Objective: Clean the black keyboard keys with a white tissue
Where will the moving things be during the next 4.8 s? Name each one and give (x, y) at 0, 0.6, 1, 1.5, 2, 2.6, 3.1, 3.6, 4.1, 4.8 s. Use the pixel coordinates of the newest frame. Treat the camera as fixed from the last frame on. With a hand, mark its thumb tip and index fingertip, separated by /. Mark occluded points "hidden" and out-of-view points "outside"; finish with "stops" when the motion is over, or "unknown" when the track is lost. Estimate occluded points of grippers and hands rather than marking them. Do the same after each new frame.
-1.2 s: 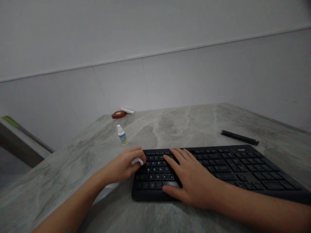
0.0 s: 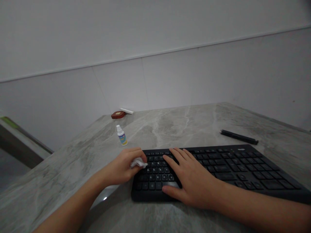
crumpled white tissue: (139, 163) (133, 164) (144, 162) (143, 160) (143, 159) (145, 160) (145, 162) (142, 157) (141, 159) (144, 162)
left hand: (140, 164)/(145, 164) (132, 168)/(139, 167) (146, 164)/(149, 160) (145, 164)/(149, 161) (146, 162)/(149, 158) (147, 164)/(152, 160) (147, 165)/(151, 162) (147, 160)/(149, 157) (144, 161)/(148, 158) (147, 164)/(150, 163)
right hand: (164, 189)/(164, 158) (164, 188)/(163, 157) (163, 189)/(164, 158) (164, 189)/(164, 158) (164, 188)/(164, 157) (164, 189)/(164, 158) (169, 194)/(163, 156) outside (163, 186)/(160, 161) (162, 187)/(160, 161)

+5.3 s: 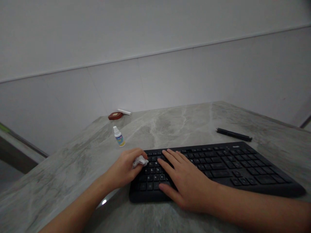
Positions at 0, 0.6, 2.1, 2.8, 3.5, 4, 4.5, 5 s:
left hand: (142, 164)/(146, 163) (145, 163)/(148, 162) (144, 164)/(147, 165) (143, 163)/(147, 161) (144, 159)/(149, 154) (146, 159)/(151, 157) stops

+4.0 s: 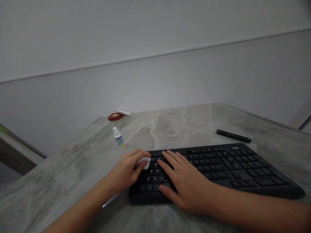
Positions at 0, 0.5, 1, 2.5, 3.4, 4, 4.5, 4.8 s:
crumpled white tissue: (145, 162) (144, 160) (145, 162) (144, 160) (149, 158) (150, 160) (151, 162) (152, 164)
left hand: (146, 160)/(151, 158) (145, 159)/(150, 157) (146, 161)/(151, 158) (145, 159)/(150, 156) (149, 160)/(152, 150) (150, 163)/(148, 142) (138, 156)/(145, 154) (140, 156)/(147, 156)
right hand: (160, 188)/(158, 162) (160, 188)/(158, 162) (160, 188)/(158, 162) (161, 189)/(158, 162) (161, 189)/(158, 162) (154, 157)/(144, 153) (153, 164)/(146, 160) (155, 165)/(148, 163)

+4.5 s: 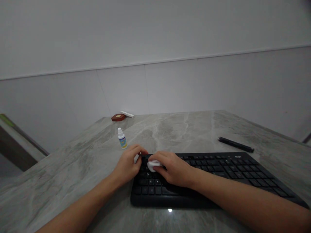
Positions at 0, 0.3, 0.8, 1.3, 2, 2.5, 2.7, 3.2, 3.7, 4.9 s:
left hand: (141, 158)/(147, 157) (143, 159)/(149, 159) (143, 159)/(149, 160) (144, 159)/(150, 160) (149, 167)/(154, 162) (147, 168)/(153, 163) (147, 168)/(154, 163) (148, 168)/(154, 164) (147, 168)/(154, 163) (145, 168)/(150, 166)

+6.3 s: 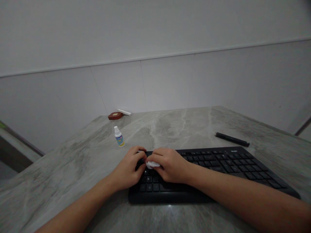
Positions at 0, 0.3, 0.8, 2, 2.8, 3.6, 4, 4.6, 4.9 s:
crumpled white tissue: (153, 164) (153, 163) (154, 165) (154, 165) (158, 158) (159, 162) (159, 160) (158, 163) (157, 165)
left hand: (144, 164)/(147, 165) (143, 164)/(147, 165) (141, 165)/(147, 165) (140, 165)/(147, 165) (144, 166)/(150, 167) (147, 169)/(156, 173) (148, 168)/(158, 173) (148, 169)/(157, 175) (147, 169)/(156, 175)
right hand: (153, 165)/(148, 164) (154, 164)/(148, 164) (155, 166)/(148, 165) (154, 166)/(149, 165) (157, 161)/(154, 161) (158, 165)/(155, 166) (158, 163)/(155, 165) (157, 167)/(155, 168) (157, 167)/(156, 168)

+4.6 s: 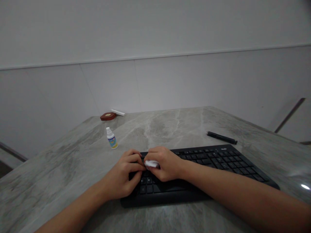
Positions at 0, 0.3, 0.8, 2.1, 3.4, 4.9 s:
crumpled white tissue: (152, 164) (150, 166) (151, 163) (152, 162) (152, 163) (160, 161)
left hand: (141, 170)/(150, 176) (141, 171)/(150, 177) (141, 171)/(148, 178) (140, 172)/(147, 178) (141, 171)/(150, 176) (142, 174)/(154, 170)
right hand: (150, 168)/(149, 169) (151, 168)/(149, 170) (149, 165)/(149, 168) (150, 166)/(151, 169) (151, 167)/(152, 170) (158, 164)/(154, 162)

